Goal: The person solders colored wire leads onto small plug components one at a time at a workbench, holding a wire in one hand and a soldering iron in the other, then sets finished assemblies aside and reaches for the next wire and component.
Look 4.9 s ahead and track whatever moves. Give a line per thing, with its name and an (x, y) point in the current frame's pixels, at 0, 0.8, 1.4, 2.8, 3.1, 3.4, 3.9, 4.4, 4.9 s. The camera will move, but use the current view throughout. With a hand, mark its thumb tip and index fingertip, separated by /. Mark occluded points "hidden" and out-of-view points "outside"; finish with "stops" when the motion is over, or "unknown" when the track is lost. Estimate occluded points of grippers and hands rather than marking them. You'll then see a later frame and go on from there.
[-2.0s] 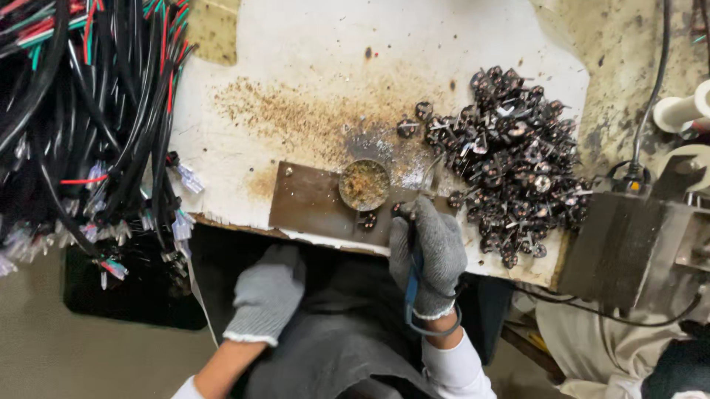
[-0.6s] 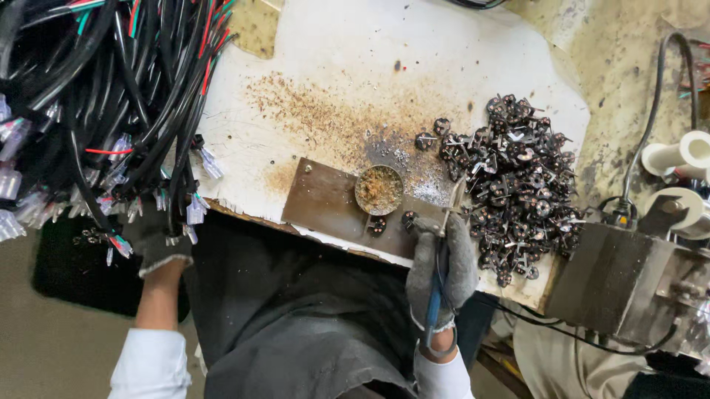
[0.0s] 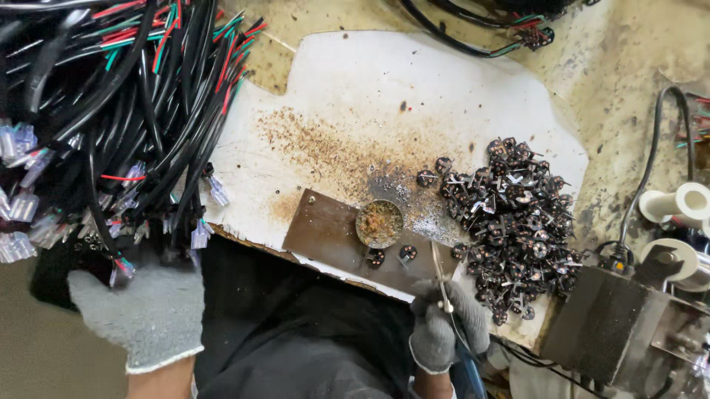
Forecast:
blue-handled soldering iron: (453, 319) (475, 323) (449, 310) (422, 320) (426, 318) (426, 323) (415, 323) (415, 310) (415, 312)
black cable with red and green leads: hidden (259, 170) (249, 185) (367, 301) (361, 315) (364, 324) (365, 340) (323, 265) (307, 292)
left hand: (151, 253)/(125, 244) (234, 239)/(214, 218) (247, 207)/(252, 193) (363, 306)/(364, 299) (360, 318)/(361, 312) (365, 322)/(364, 313) (364, 324)/(362, 314) (344, 258)/(339, 251) (340, 269)/(333, 261)
right hand: (443, 290)/(452, 269) (458, 307)/(476, 287) (432, 291)/(450, 265) (384, 313)/(421, 283) (385, 313)/(424, 281) (381, 317)/(424, 287) (377, 316)/(413, 282) (391, 289)/(413, 278) (388, 287)/(399, 277)

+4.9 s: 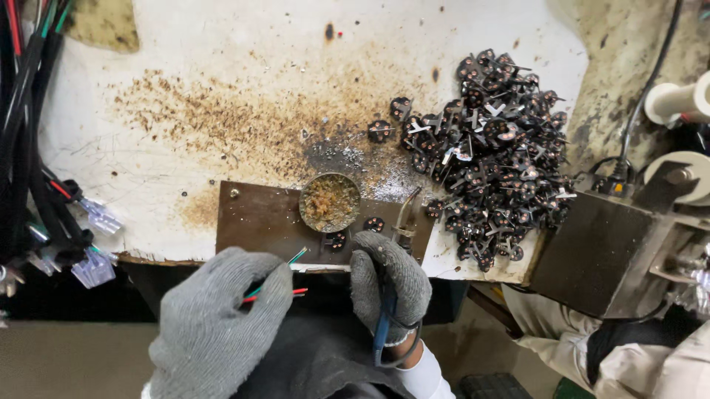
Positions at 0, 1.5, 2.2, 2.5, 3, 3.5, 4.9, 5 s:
blue-handled soldering iron: (392, 277) (402, 314) (410, 318) (391, 326) (380, 311) (395, 290) (416, 298) (432, 295)
black cable with red and green leads: (255, 295) (297, 283) (302, 279) (303, 282) (296, 273) (294, 262) (307, 262) (313, 265)
small round black plug component: (335, 239) (323, 248) (324, 248) (322, 250) (319, 246) (323, 237) (322, 250) (322, 247)
left hand: (291, 256)/(282, 248) (319, 264)/(311, 254) (323, 269)/(312, 261) (321, 270)/(310, 265) (322, 260)/(312, 251) (318, 250)/(307, 239) (321, 274)/(310, 252) (324, 284)/(319, 259)
right hand: (358, 253)/(368, 242) (375, 308)/(378, 284) (366, 314)/(373, 289) (364, 315)/(373, 293) (346, 310)/(354, 287) (372, 285)/(368, 264) (404, 281)/(409, 269) (390, 273)/(391, 270)

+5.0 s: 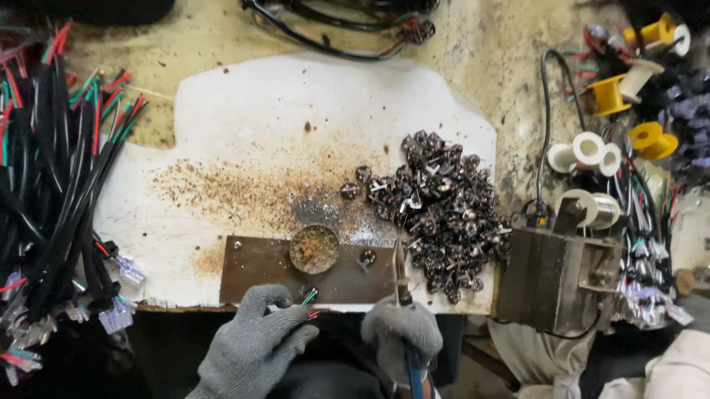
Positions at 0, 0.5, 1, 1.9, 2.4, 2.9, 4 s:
blue-handled soldering iron: (406, 327) (386, 330) (364, 333) (373, 334) (377, 325) (366, 307) (336, 329)
black cable with red and green leads: (302, 311) (288, 318) (303, 319) (300, 343) (320, 332) (280, 295) (291, 303)
small round black plug component: (309, 294) (297, 300) (307, 307) (315, 309) (321, 311) (304, 294) (306, 298)
left hand: (313, 329)/(307, 306) (291, 327)/(285, 318) (303, 329)/(296, 318) (313, 343)/(309, 333) (324, 345)/(320, 332) (290, 296)/(284, 296) (292, 307)/(300, 303)
right hand: (369, 312)/(369, 308) (343, 331)/(353, 320) (331, 341)/(354, 308) (322, 342)/(324, 327) (339, 333)/(363, 305) (343, 290)/(357, 278) (304, 311)/(318, 299)

